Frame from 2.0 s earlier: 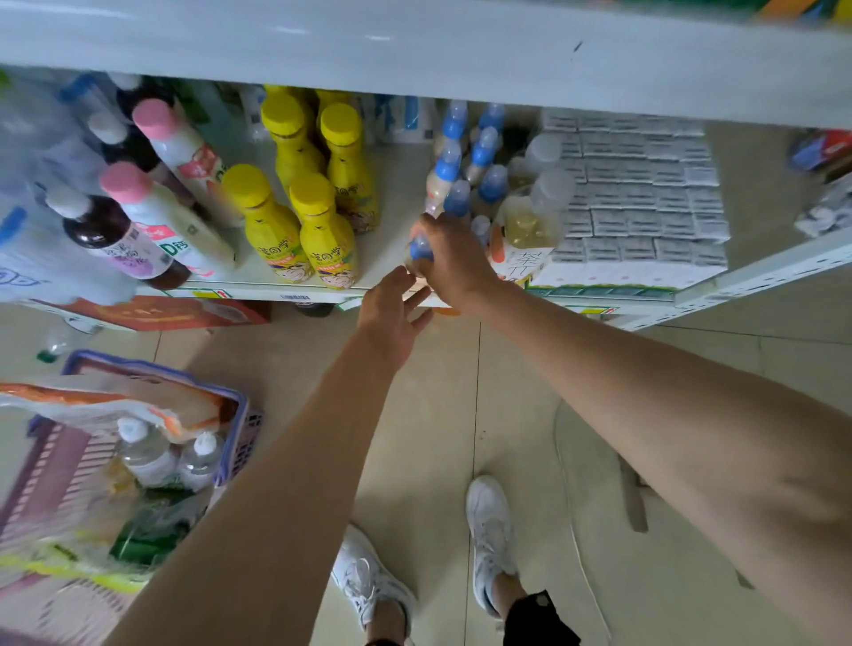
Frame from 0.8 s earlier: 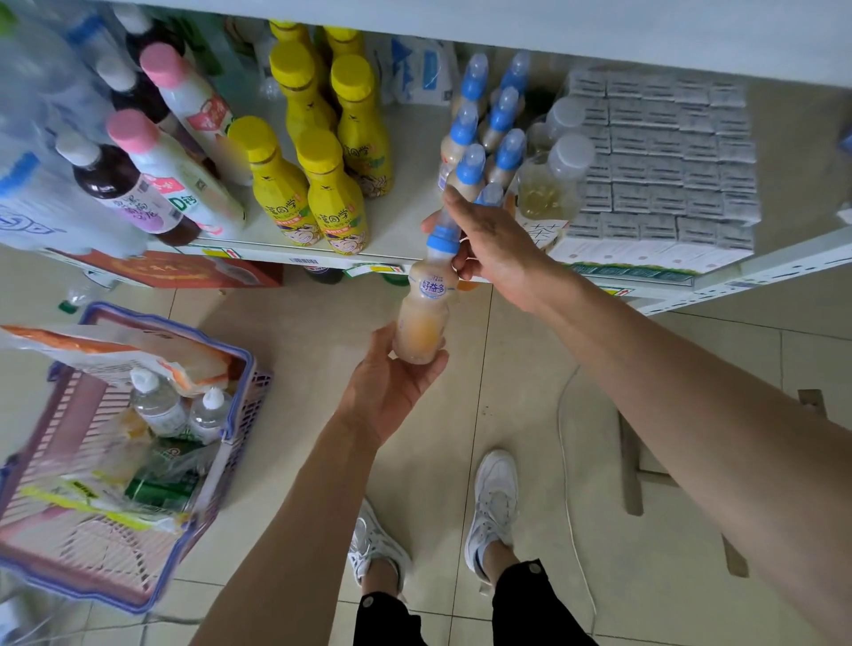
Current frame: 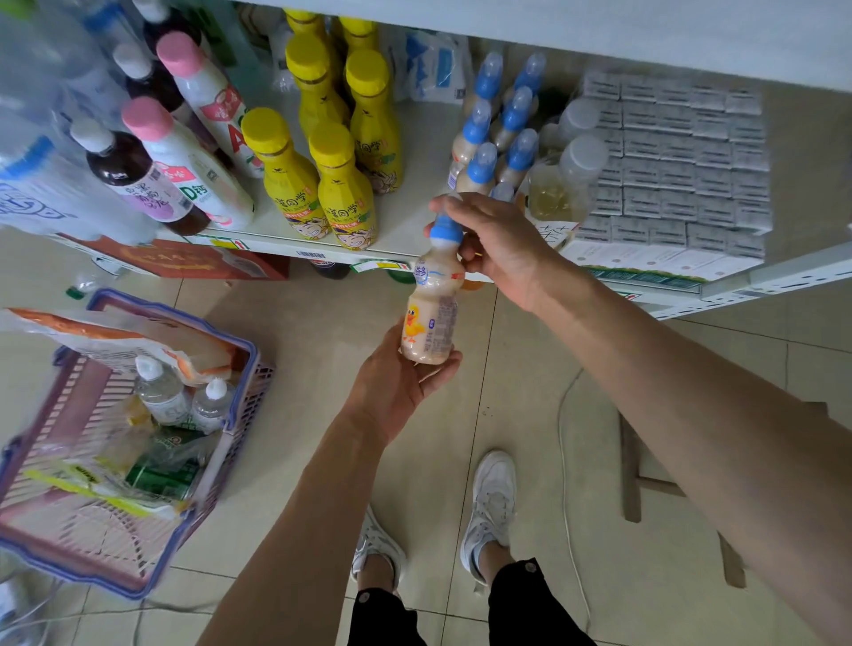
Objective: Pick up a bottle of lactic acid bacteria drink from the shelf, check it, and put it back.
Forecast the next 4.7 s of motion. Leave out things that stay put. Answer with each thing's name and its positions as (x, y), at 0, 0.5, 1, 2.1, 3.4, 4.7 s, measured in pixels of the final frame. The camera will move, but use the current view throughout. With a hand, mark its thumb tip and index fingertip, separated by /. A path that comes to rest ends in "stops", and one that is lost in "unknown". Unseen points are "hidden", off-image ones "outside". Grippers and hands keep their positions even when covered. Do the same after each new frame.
small lactic acid drink bottle with blue cap: (434, 290) (444, 294) (437, 287) (440, 284) (447, 216) (447, 216)
small lactic acid drink bottle with blue cap: (501, 196) (501, 196) (501, 196) (501, 196) (501, 196) (467, 301)
left hand: (410, 321)/(440, 329) (434, 331)/(432, 329) (404, 321)/(438, 320) (410, 308)/(438, 315) (458, 259)/(455, 230) (425, 327)/(431, 327)
right hand: (446, 205)/(431, 210) (443, 201)/(455, 217) (452, 200)/(439, 205) (434, 222)/(450, 221) (459, 158)/(478, 174) (467, 259)/(476, 262)

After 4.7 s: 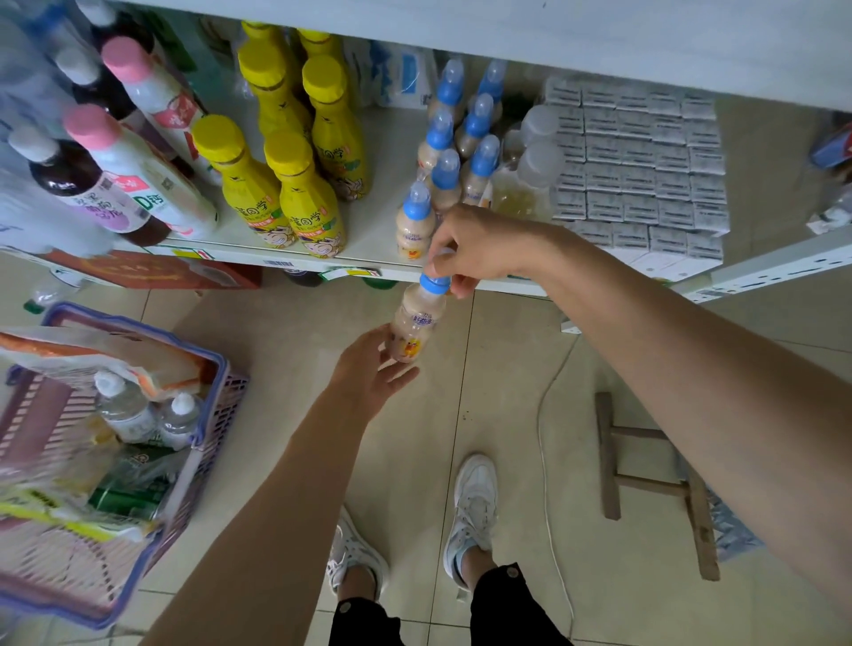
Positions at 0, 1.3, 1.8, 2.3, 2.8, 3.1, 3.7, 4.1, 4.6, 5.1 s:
small lactic acid drink bottle with blue cap: (419, 312) (404, 321) (400, 317) (414, 305) (418, 304) (424, 299) (424, 301) (433, 292) (452, 263) (451, 237)
left hand: (395, 335)/(401, 335) (389, 359)/(401, 356) (385, 354)/(397, 352) (402, 344)/(415, 342) (382, 331)/(420, 335) (388, 330)/(419, 334) (391, 332)/(423, 338) (406, 319)/(433, 329) (434, 295)/(446, 299) (459, 273)/(452, 260)
right hand: (432, 266)/(443, 268) (406, 241)/(400, 246) (395, 237)/(394, 244) (406, 217)/(409, 222) (429, 225)/(428, 233) (433, 213)/(434, 222) (426, 216)/(437, 232) (433, 217)/(443, 229) (452, 218)/(461, 216) (463, 199)/(462, 200)

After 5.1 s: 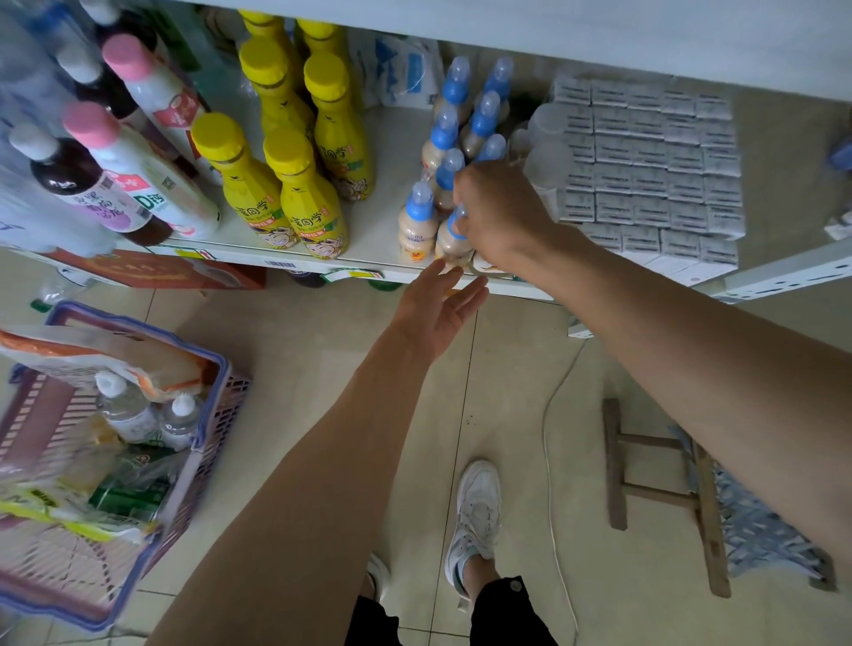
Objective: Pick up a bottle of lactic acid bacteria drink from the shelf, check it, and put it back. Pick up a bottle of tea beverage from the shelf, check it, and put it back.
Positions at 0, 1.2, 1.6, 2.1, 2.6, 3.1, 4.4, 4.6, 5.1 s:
tea bottle with white cap and white label: (539, 189) (533, 211) (534, 241) (534, 269) (527, 296) (516, 326) (526, 316) (527, 311) (551, 310)
left hand: (463, 277)/(455, 263) (507, 262)/(502, 245) (502, 302)/(481, 273) (531, 354)/(500, 312) (519, 358)/(524, 351) (458, 359)/(502, 370) (489, 371)/(546, 389) (500, 378)/(555, 394) (540, 384)/(528, 366)
right hand: (467, 201)/(466, 201) (519, 188)/(548, 154) (529, 204)/(554, 167) (549, 139)/(577, 196) (560, 177)/(529, 205) (556, 201)/(537, 227) (576, 137)/(591, 195) (559, 138)/(588, 184) (603, 136)/(582, 186)

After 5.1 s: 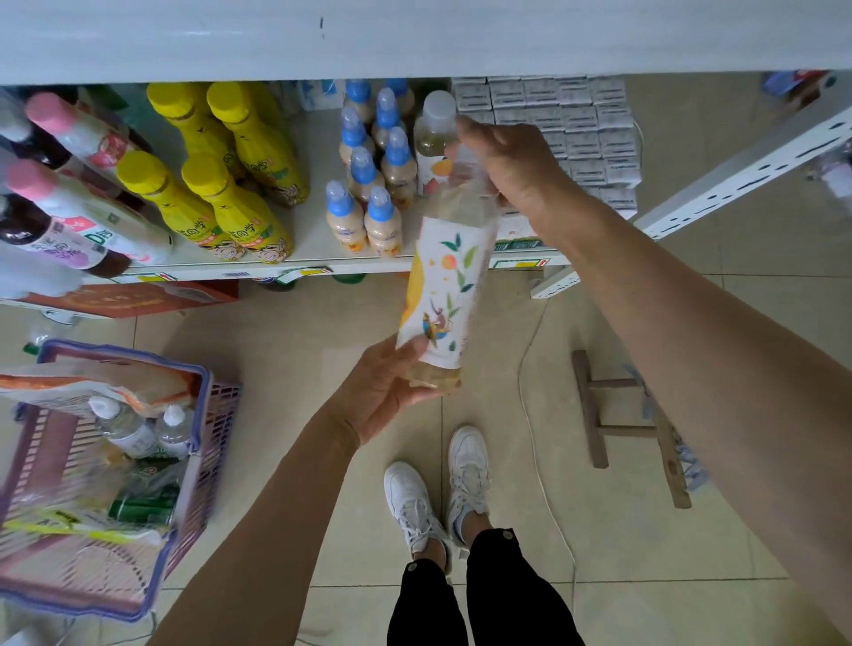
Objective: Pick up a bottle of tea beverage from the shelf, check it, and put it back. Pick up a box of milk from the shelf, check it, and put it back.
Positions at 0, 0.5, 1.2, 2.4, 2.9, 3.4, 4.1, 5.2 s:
tea bottle with white cap and white label: (449, 277) (445, 250) (431, 214) (430, 195) stops
white and green milk carton: (476, 228) (476, 228) (476, 228) (476, 228) (476, 237) (485, 272) (520, 286) (484, 303)
left hand: (435, 340)/(446, 328) (452, 329)/(401, 293) (438, 265)/(434, 252) (482, 270)/(465, 224) (466, 268)/(464, 251) (476, 290)/(470, 272) (505, 294)/(500, 299) (466, 313)/(478, 302)
right hand: (458, 121)/(457, 165) (444, 164)/(469, 153) (421, 186)/(427, 157) (506, 241)/(478, 194) (480, 244)/(478, 207) (489, 232)/(493, 231) (526, 239)/(496, 258) (505, 250)/(490, 250)

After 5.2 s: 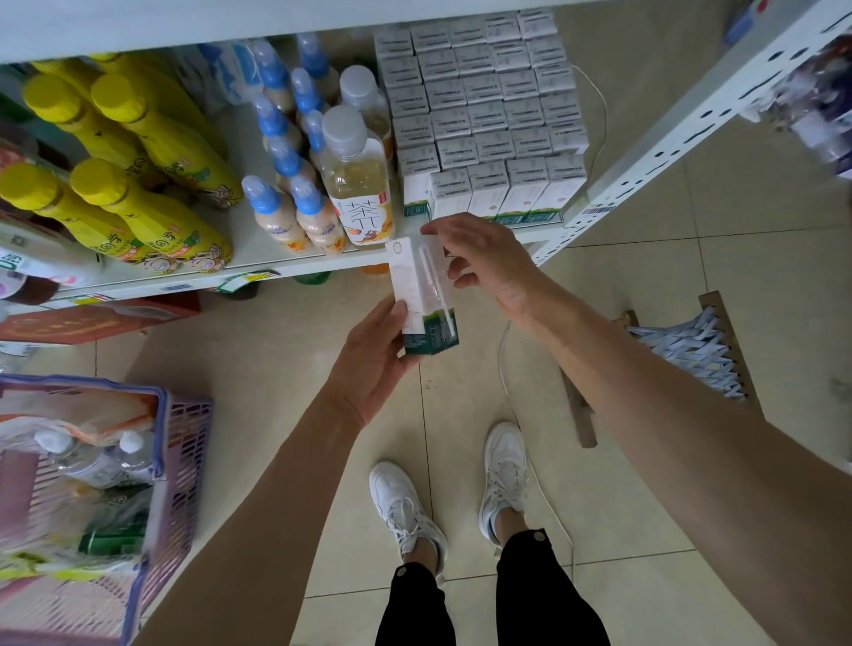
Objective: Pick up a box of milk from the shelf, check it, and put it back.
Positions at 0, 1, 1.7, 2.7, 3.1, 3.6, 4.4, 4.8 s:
white and green milk carton: (423, 293) (435, 264) (419, 217) (413, 208) stops
white and green milk carton: (451, 194) (451, 194) hidden (452, 209) (460, 242) (475, 283) (453, 304) (453, 311)
left hand: (406, 306)/(422, 292) (428, 288)/(413, 255) (417, 244)/(394, 232) (435, 235)/(450, 224) (439, 270)/(430, 236) (464, 315)/(465, 312) (433, 298)/(468, 312) (433, 310)/(478, 321)
right hand: (438, 234)/(424, 234) (434, 286)/(429, 245) (425, 234)/(421, 197) (462, 221)/(459, 186) (462, 250)/(467, 217) (479, 229)/(475, 233) (464, 229)/(463, 253) (469, 242)/(464, 266)

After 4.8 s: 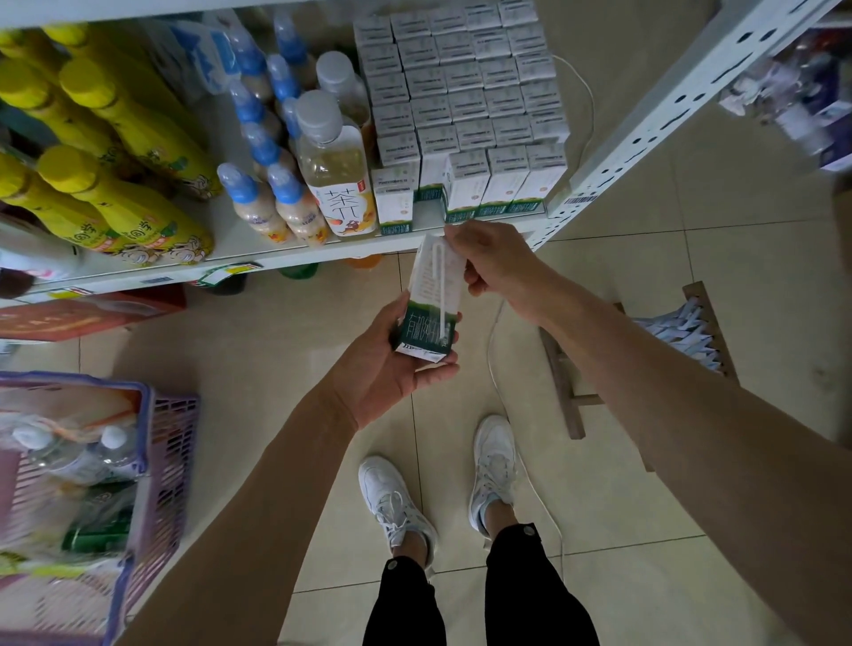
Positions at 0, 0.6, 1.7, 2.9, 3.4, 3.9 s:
white and green milk carton: (431, 298) (439, 288) (436, 201) (433, 189) stops
white and green milk carton: (466, 184) (466, 184) hidden (469, 197) (466, 240) (468, 260)
left hand: (412, 297)/(457, 309) (456, 324)/(430, 294) (431, 228)/(440, 222) (440, 221)/(430, 214) (452, 287)/(446, 244) (455, 291)/(451, 277)
right hand: (448, 229)/(444, 254) (455, 211)/(432, 230) (440, 209)/(431, 178) (483, 205)/(476, 169) (476, 251)/(481, 216) (494, 195)/(478, 218)

